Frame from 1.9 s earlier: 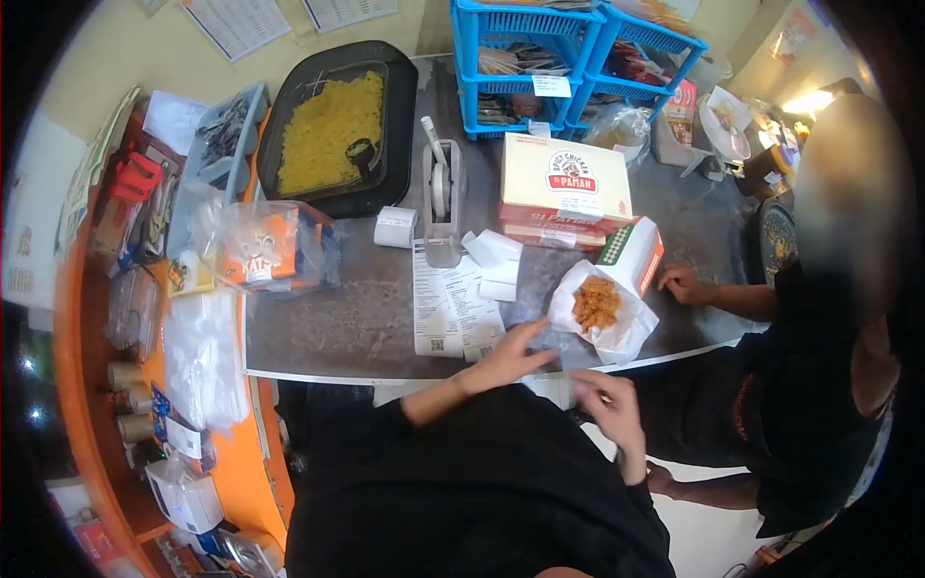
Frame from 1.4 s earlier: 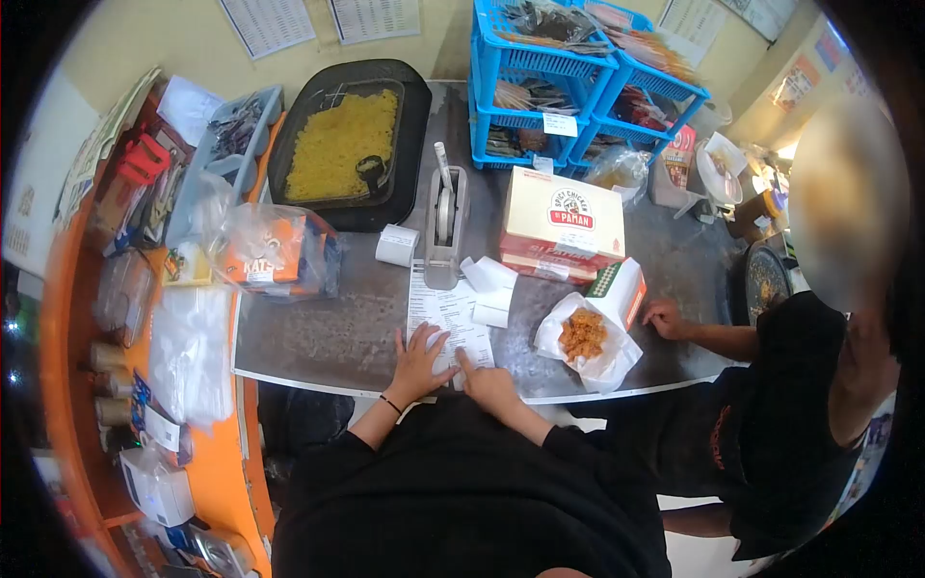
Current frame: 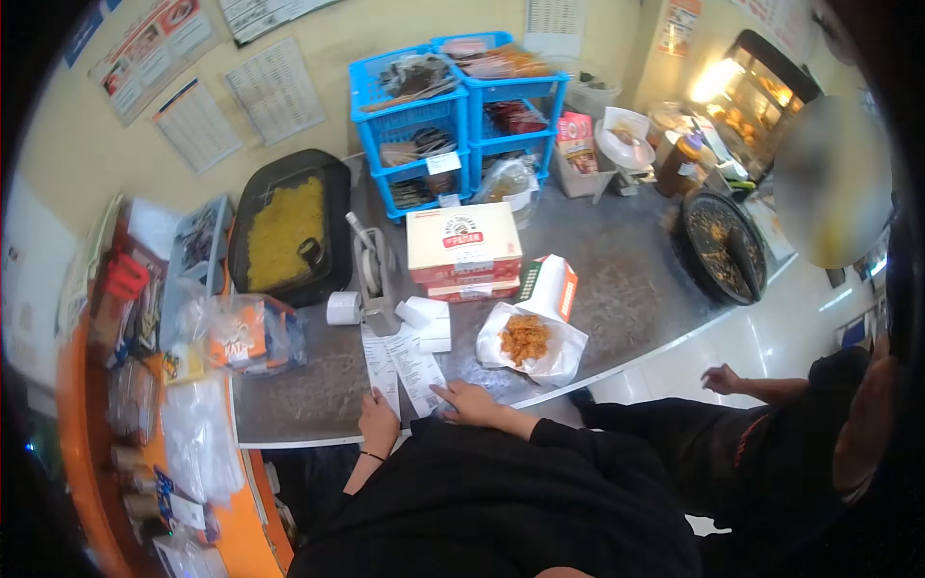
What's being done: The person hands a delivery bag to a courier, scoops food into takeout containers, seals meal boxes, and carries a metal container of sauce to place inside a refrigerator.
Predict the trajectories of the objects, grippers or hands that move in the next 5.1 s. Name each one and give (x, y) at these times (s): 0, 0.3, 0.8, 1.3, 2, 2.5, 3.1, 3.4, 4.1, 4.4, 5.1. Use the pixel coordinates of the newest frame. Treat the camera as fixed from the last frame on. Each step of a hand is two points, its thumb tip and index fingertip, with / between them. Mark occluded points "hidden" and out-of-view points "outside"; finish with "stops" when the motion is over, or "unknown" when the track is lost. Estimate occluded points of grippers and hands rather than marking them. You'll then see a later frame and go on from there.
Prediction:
paper-lined takeout box: (535, 327) (535, 327) (570, 336) (729, 382) (779, 238) (780, 231) (808, 247) (814, 252) (807, 250) (800, 265) (755, 238)
left hand: (389, 405)/(373, 390) (444, 361)/(437, 347) (532, 339)/(533, 329) (705, 372)/(702, 371) (770, 238)/(767, 240) (785, 240)/(777, 238) (816, 257)/(807, 253) (819, 259)/(812, 256) (809, 270)/(801, 266) (805, 285)/(795, 280) (764, 268)/(752, 256)
right hand: (445, 410)/(433, 387) (571, 350)/(567, 349) (616, 358)/(589, 347) (751, 419)/(735, 405) (724, 431)/(721, 435) (775, 373)/(770, 378) (778, 365)/(772, 368) (783, 387)/(778, 391) (781, 354)/(777, 358) (773, 340)/(770, 342) (764, 284)/(763, 287)

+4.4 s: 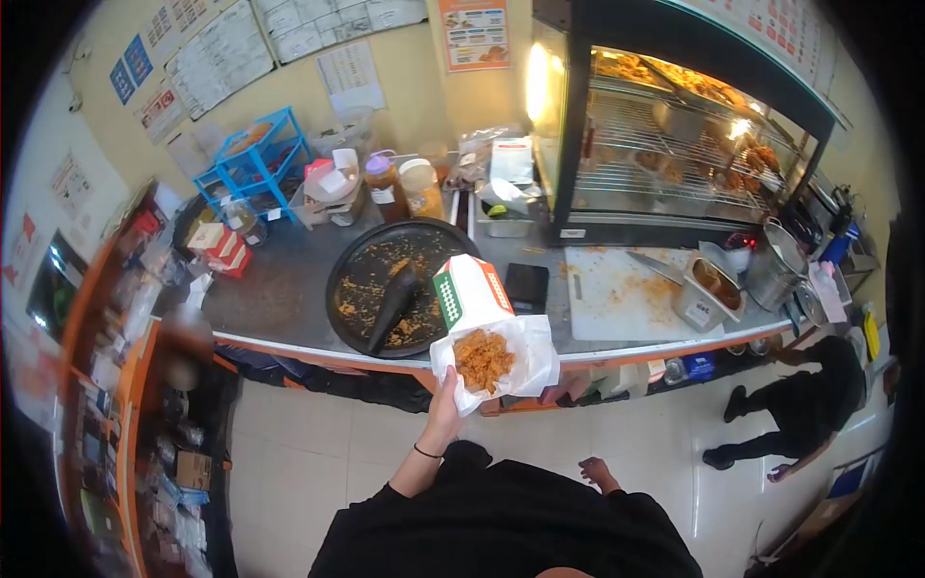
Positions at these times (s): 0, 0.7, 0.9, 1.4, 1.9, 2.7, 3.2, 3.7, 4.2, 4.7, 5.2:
paper-lined takeout box: (486, 335) (328, 265) (320, 258) (379, 240) (339, 239) (563, 246) (563, 265) (561, 262) (545, 275) (549, 263) (599, 248)
small clear plastic cup: hidden hidden hidden hidden hidden hidden (619, 266) (619, 266) (629, 268) (640, 253) (651, 274)
left hand: (452, 367)/(467, 358) (287, 287)/(308, 278) (282, 273)/(301, 268) (334, 245)/(356, 244) (299, 251)/(318, 247) (514, 229)/(532, 239) (527, 247)/(542, 256) (524, 246)/(539, 257) (509, 253)/(523, 265) (511, 241)/(527, 253) (560, 228)/(577, 242)
right hand: (578, 467)/(580, 466) (539, 370)/(542, 373) (518, 357)/(523, 361) (515, 264)/(517, 263) (475, 235)/(477, 228) (459, 333)/(462, 322) (473, 351)/(476, 342) (490, 344)/(493, 339) (626, 266)/(634, 271) (655, 256)/(652, 261) (658, 298)/(657, 298)

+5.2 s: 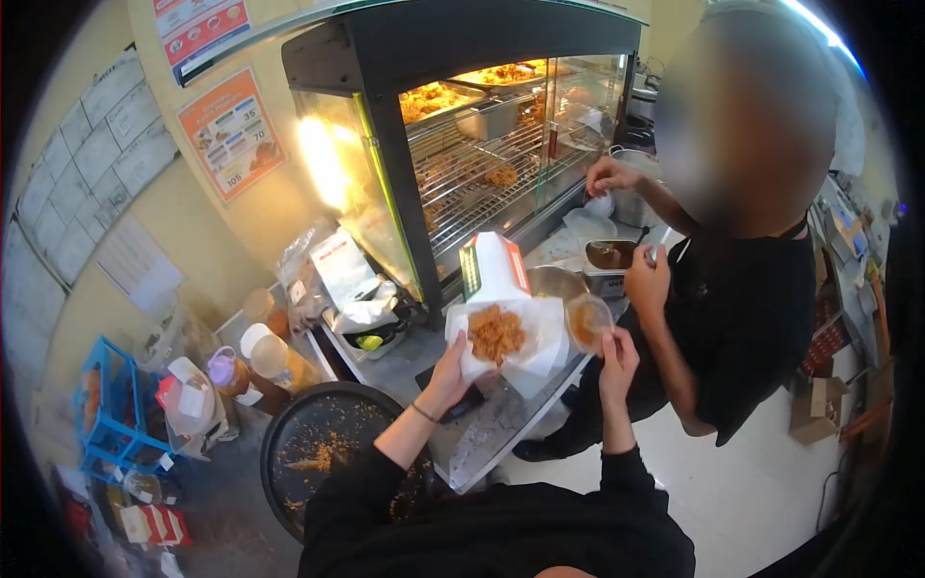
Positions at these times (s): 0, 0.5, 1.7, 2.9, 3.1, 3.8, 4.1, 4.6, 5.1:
paper-lined takeout box: (500, 314) (541, 278) (282, 434) (286, 483) stops
small clear plastic cup: (588, 322) (562, 424) (431, 502) (477, 485) (477, 471) (551, 550) (675, 574) (797, 510) (853, 427)
left hand: (460, 333)/(482, 330) (532, 295)/(539, 264) (259, 464)/(270, 455) (307, 458)/(305, 453) (313, 459)/(311, 450) (359, 525)/(359, 519) outside (795, 507)/(794, 503) (852, 425)/(852, 422)
right hand: (605, 335)/(601, 334) (590, 424)/(585, 424) (460, 487)/(457, 485) (499, 475)/(495, 475) (502, 463)/(499, 464) (578, 538)/(572, 534) (683, 561)/(679, 560) (798, 506)/(795, 503) (851, 430)/(850, 429)

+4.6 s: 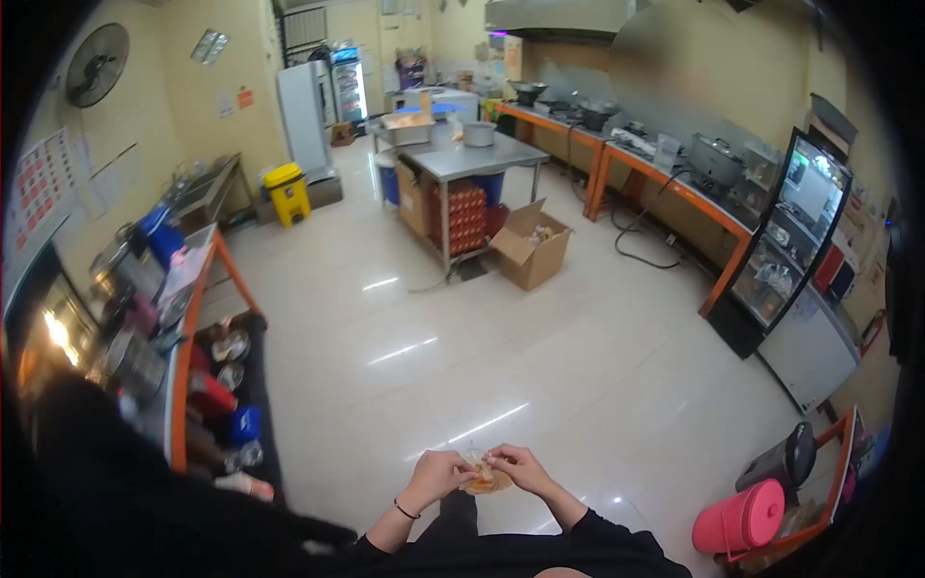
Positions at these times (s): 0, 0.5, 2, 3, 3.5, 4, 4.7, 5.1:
small clear plastic cup: (484, 474) (516, 263) hidden hidden hidden hidden hidden hidden
left hand: (477, 474)/(471, 469) (513, 256)/(510, 255) (549, 271)/(554, 288) (498, 446)/(508, 447) (184, 481)/(194, 485) (131, 490)/(138, 491) (131, 488)/(136, 491) (126, 485)/(131, 484)
right hand: (490, 459)/(484, 458) (519, 260)/(518, 259) (495, 210)/(495, 214) (339, 376)/(336, 378) (126, 437)/(120, 433) (111, 446)/(113, 445) (113, 432)/(117, 427) (117, 422)/(121, 419)

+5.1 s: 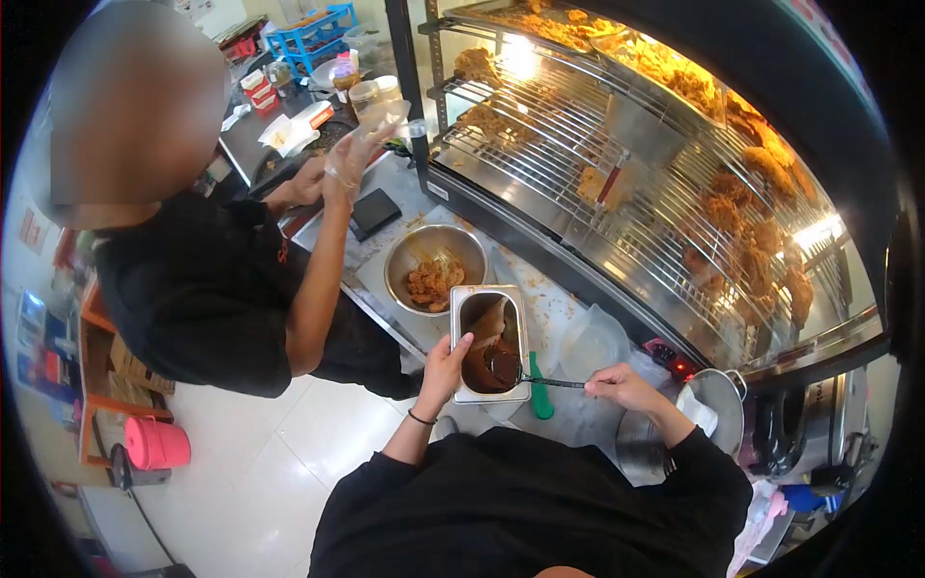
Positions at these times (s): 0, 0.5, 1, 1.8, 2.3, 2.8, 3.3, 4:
rectangular metal sauce container: (490, 342) (479, 350) (459, 404) (417, 396) (312, 519) outside outside hidden
black sauce ladle: (538, 379) (521, 292) (461, 292) (468, 334) outside outside outside hidden
left hand: (468, 334)/(476, 339) (453, 349)/(461, 345) (428, 412)/(436, 408) (392, 420)/(398, 411) (295, 545)/(304, 541) outside outside unknown
right hand: (588, 387)/(589, 398) (578, 309)/(577, 328) (505, 300)/(486, 288) (521, 335)/(526, 351) outside (214, 570)/(211, 557) outside unknown

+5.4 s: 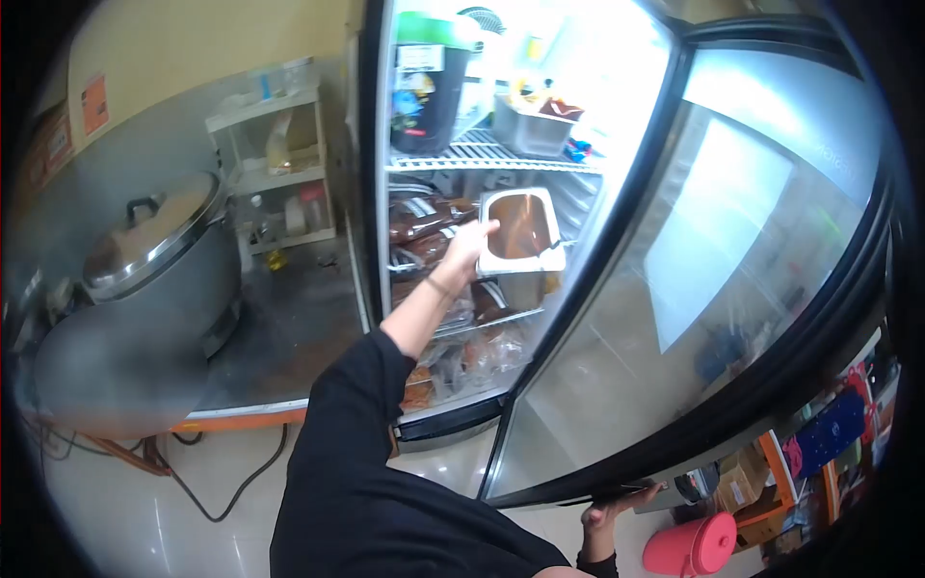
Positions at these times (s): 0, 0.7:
rectangular metal sauce container: (520, 231) (526, 198)
black sauce ladle: (546, 249) (553, 188)
glass refrigerator door: (694, 275) (737, 283)
left hand: (496, 222)/(501, 224) (500, 165)/(506, 184)
right hand: (591, 517)/(659, 479) (614, 487)/(671, 472)

